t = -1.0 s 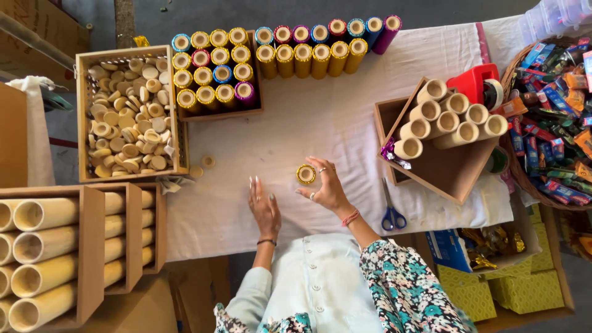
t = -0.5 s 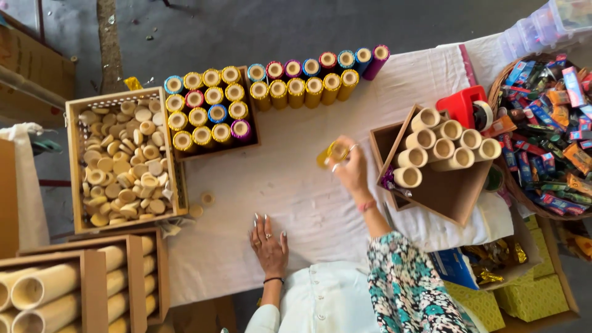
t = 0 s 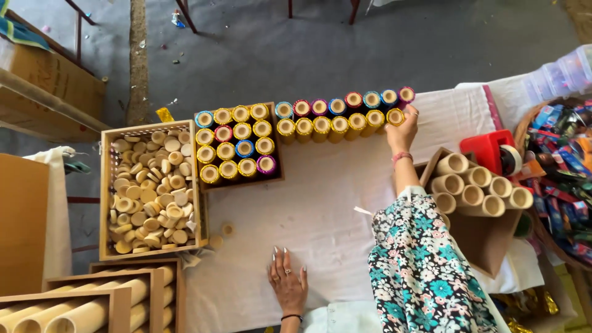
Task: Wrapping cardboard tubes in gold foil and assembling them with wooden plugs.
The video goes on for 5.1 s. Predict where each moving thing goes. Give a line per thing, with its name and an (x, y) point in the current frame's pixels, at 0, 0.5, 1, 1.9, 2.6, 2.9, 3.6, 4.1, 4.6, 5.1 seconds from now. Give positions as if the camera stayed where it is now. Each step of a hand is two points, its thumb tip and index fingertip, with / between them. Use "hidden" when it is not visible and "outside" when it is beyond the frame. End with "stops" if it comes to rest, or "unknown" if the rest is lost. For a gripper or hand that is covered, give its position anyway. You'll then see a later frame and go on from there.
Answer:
small white cloth rag: (191, 259) (191, 259) (191, 259) (191, 259) (191, 259) (193, 253) (332, 265) (327, 258) (337, 261) (328, 264)
round wooden plug: (228, 228) (228, 228) (228, 228) (228, 228) (228, 228) (228, 228) (249, 237) (264, 243) hidden hidden
left hand: (303, 266)/(284, 250) (304, 269)/(285, 254) (304, 268)/(287, 254) (263, 277)/(252, 268) (222, 259)/(215, 256) (198, 256)/(202, 258) (232, 245)/(226, 230) (267, 247)/(256, 236) (331, 270)/(338, 261) (312, 264)/(322, 262)
right hand: (387, 124)/(407, 105) (382, 138)/(406, 122) (333, 245)/(333, 227) (367, 265)/(365, 258) (345, 285)/(350, 270) (343, 287)/(347, 272) (349, 280)/(350, 269) (336, 258)/(329, 248) (343, 280)/(336, 260) (335, 276)/(333, 267)

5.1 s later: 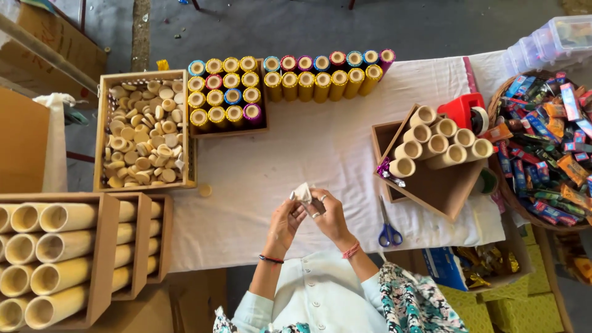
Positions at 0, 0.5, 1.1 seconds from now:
small white cloth rag: (302, 194) (305, 200) (304, 182)
left hand: (290, 198)/(299, 198) (302, 203)/(303, 194) (291, 198)/(298, 192)
right hand: (308, 203)/(307, 196) (310, 214)/(313, 200) (304, 201)/(299, 190)

